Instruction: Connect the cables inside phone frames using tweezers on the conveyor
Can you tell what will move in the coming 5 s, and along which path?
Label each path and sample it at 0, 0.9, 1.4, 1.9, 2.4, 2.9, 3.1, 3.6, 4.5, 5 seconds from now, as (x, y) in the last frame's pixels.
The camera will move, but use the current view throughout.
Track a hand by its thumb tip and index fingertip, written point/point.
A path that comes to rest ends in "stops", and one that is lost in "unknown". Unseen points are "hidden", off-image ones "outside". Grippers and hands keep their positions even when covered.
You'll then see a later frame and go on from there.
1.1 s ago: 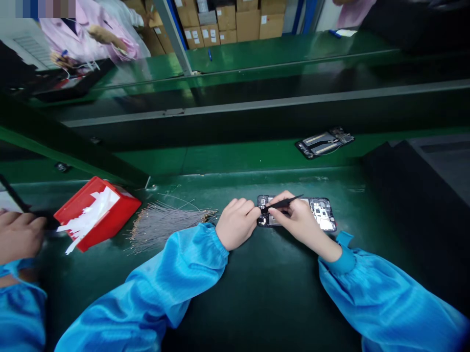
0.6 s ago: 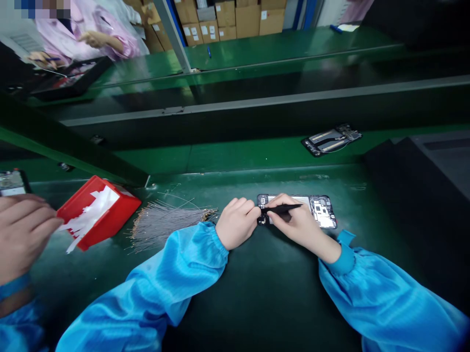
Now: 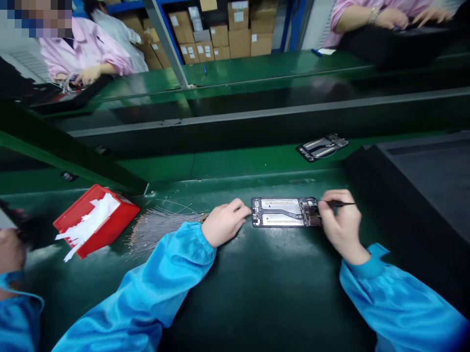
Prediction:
black tweezers: (338, 203) (322, 225) (320, 226) (320, 226) (318, 236) (314, 231) (295, 222) (295, 220) (290, 218) (289, 216)
black and silver phone frame: (286, 212) (262, 211) stops
left hand: (246, 218)/(249, 217) (277, 231)/(272, 234) (277, 230)/(272, 233) (278, 231)/(273, 234) (278, 230)/(273, 234) (277, 227)/(274, 230) (278, 223)/(275, 226) (276, 235)/(285, 235) (276, 237)/(284, 234) (266, 230)/(277, 230)
right hand: (319, 204)/(319, 204) (303, 228)/(304, 226) (304, 228)/(302, 227) (303, 228)/(302, 227) (302, 235)/(301, 233) (304, 231)/(295, 228) (294, 225)/(281, 203) (292, 226)/(279, 198) stops

